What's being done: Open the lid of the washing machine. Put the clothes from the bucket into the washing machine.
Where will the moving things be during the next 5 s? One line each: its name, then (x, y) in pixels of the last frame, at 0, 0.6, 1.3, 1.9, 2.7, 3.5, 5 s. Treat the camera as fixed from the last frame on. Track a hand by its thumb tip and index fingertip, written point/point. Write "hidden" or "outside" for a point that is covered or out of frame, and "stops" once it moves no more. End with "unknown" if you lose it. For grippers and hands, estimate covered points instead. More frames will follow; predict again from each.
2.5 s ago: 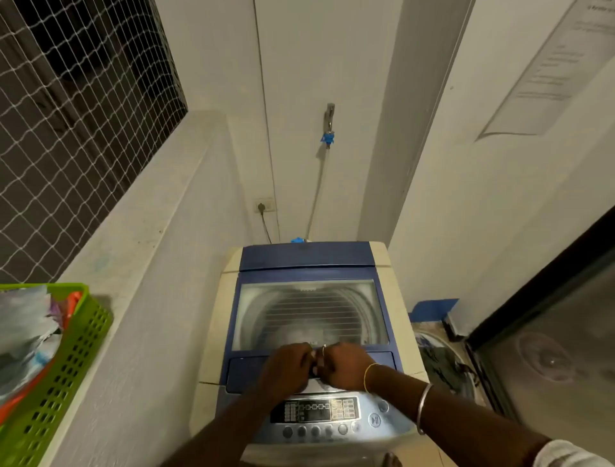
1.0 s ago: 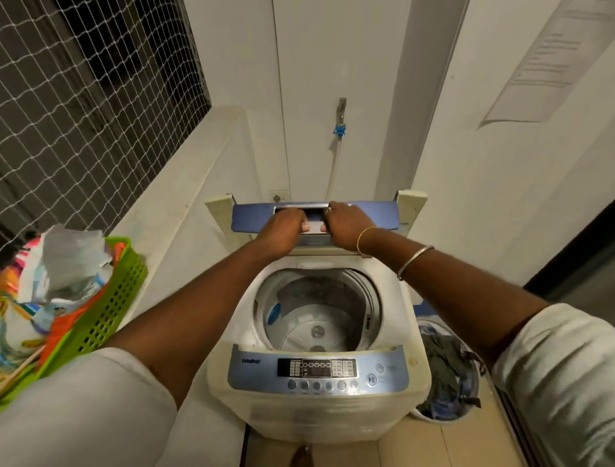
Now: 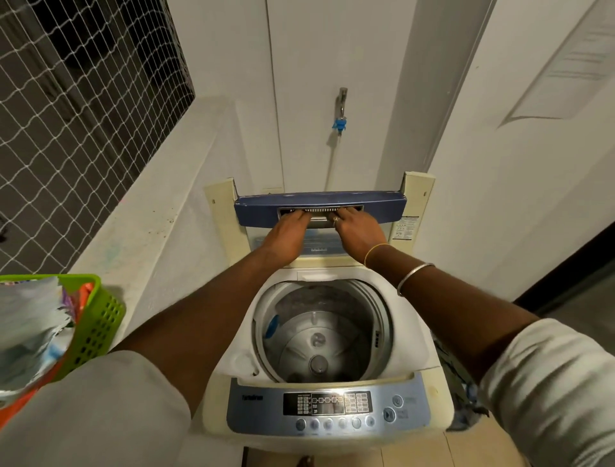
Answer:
dark grey-green garment: (455, 377) (455, 377) (455, 377) (455, 377) (455, 377) (441, 358) (320, 288)
left hand: (303, 239)/(313, 211) (300, 265)/(299, 239) (320, 383)/(312, 351) (341, 383)/(334, 361) (523, 373)/(511, 363) (446, 339)/(439, 335) (383, 296)/(351, 285)
right hand: (345, 239)/(334, 218) (352, 270)/(353, 241) (356, 387)/(359, 350) (373, 390)/(374, 362) (528, 382)/(516, 366) (471, 361)/(458, 339) (371, 277)/(363, 272)

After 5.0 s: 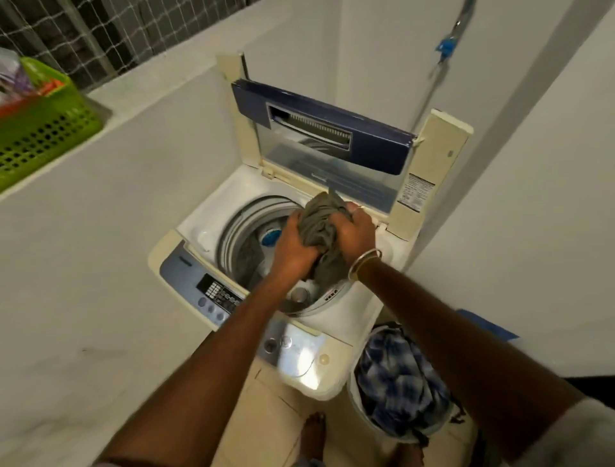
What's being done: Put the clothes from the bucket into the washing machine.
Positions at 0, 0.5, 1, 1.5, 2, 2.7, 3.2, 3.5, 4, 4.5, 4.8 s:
dark grey-green garment: (323, 226) (280, 276) stops
blue plaid shirt: (399, 383) (399, 383) (399, 383) (403, 368) (403, 359) (414, 263) (251, 158) (266, 186) (351, 275) (340, 265) (302, 255)
left hand: (326, 242)/(305, 216) (332, 239)/(333, 234) (426, 318)/(428, 323) (391, 356)/(395, 355) (397, 376)/(386, 349) (414, 256)/(408, 242) (244, 149)/(233, 138) (270, 204)/(265, 204) (342, 282)/(348, 259) (332, 261)/(337, 260) (287, 239)/(291, 232)
right hand: (327, 217)/(331, 212) (364, 239)/(364, 239) (443, 325)/(442, 328) (394, 375)/(409, 346) (415, 357)/(412, 352) (423, 289)/(471, 234) (282, 165)/(288, 139) (282, 221)/(295, 196) (377, 273)/(390, 261) (345, 259)/(345, 258) (307, 225)/(308, 213)

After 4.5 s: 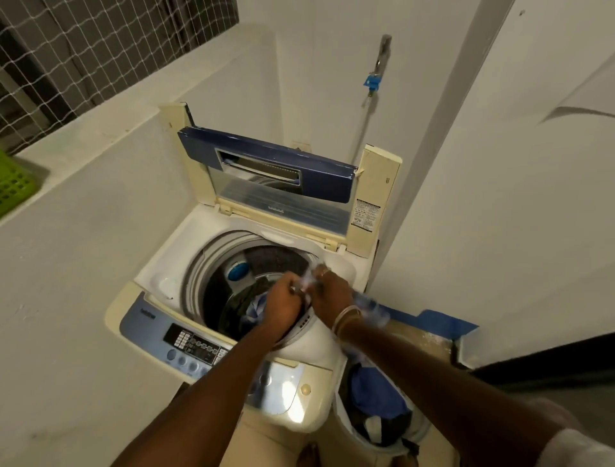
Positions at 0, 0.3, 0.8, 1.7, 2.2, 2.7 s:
blue plaid shirt: (309, 289) (271, 285) (267, 301) stops
blue and pale grey clothes: (377, 393) (377, 393) (377, 393) (378, 386) (396, 366) (352, 291)
left hand: (300, 289)/(305, 287) (253, 275)/(256, 267) (378, 279)/(378, 276) (377, 371)/(372, 359) (416, 376)/(387, 338) (345, 267)/(338, 256)
right hand: (312, 285)/(312, 285) (271, 258)/(271, 246) (383, 281)/(384, 283) (387, 387)/(390, 370) (413, 345)/(410, 344) (356, 243)/(350, 237)

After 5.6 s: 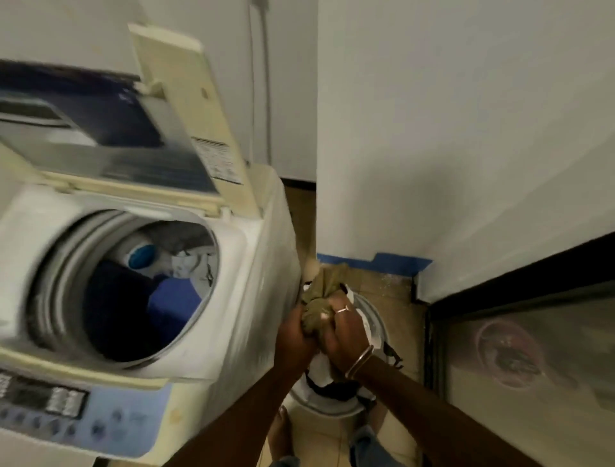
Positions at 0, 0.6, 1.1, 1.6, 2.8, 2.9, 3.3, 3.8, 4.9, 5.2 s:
olive khaki garment: (322, 300) outside outside outside hidden hidden hidden hidden hidden hidden
white garment: (324, 368) (194, 266) (235, 246) (163, 251) (165, 287) stops
black and white patterned garment: hidden (303, 357) (303, 357) (303, 357) (329, 321) (327, 326) (325, 335) (320, 320) (135, 253) (176, 287)
left hand: (322, 326)/(316, 311) (18, 258)/outside (83, 316)/(81, 316) (61, 259)/(74, 253) (325, 316)/(327, 312) (322, 323)/(320, 317) (307, 340)/(305, 334) (335, 323)/(324, 305) (58, 277)/(69, 283) (92, 289)/(98, 299)
right hand: (320, 309)/(315, 302) (7, 300)/(48, 196) (199, 289)/(208, 269) (24, 228)/(37, 213) (342, 316)/(345, 311) (336, 324)/(339, 315) (325, 333)/(325, 324) (329, 298)/(325, 302) (31, 246)/(44, 211) (113, 254)/(123, 245)

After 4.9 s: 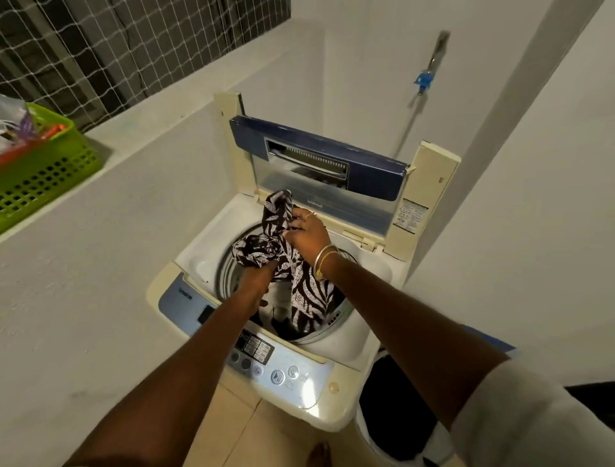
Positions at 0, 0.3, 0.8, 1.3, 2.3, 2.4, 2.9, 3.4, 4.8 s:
black and white patterned garment: (286, 260) (300, 295) (300, 295) (300, 295) (300, 295) (300, 295) (300, 295) (300, 295) hidden
black garment: (396, 409) (396, 409) (396, 409) (396, 409) (413, 387) (422, 380) (430, 296) hidden hidden
left hand: (279, 262)/(272, 268) (292, 276)/(294, 285) (433, 298)/(434, 301) (423, 367)/(425, 371) (415, 408)/(390, 372) (416, 386)/(402, 369) (421, 302)/(409, 284) unknown
right hand: (286, 239)/(291, 219) (316, 257)/(318, 253) (429, 297)/(427, 300) (439, 370)/(440, 373) (422, 384)/(418, 385) (431, 374)/(425, 372) (430, 341)/(453, 309) unknown

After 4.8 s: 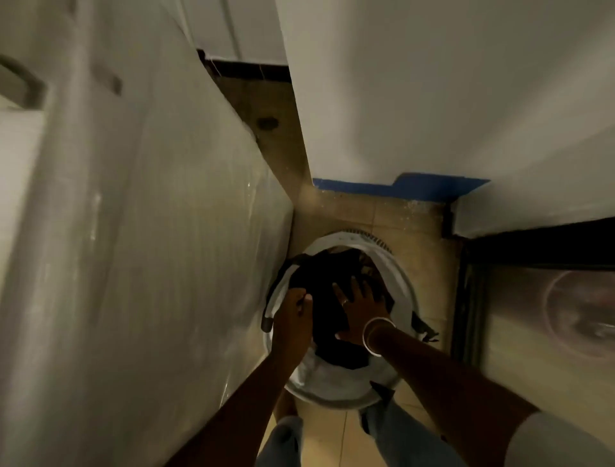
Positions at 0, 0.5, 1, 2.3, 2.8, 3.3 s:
black garment: (332, 303) (316, 303) (276, 280) outside outside outside
left hand: (307, 294)/(308, 291) (307, 322)/(302, 301) (183, 405)/(188, 359) outside outside (314, 330)/(319, 316)
right hand: (336, 333)/(336, 280) (328, 319)/(324, 311) outside/(61, 383) outside outside (352, 325)/(361, 332)

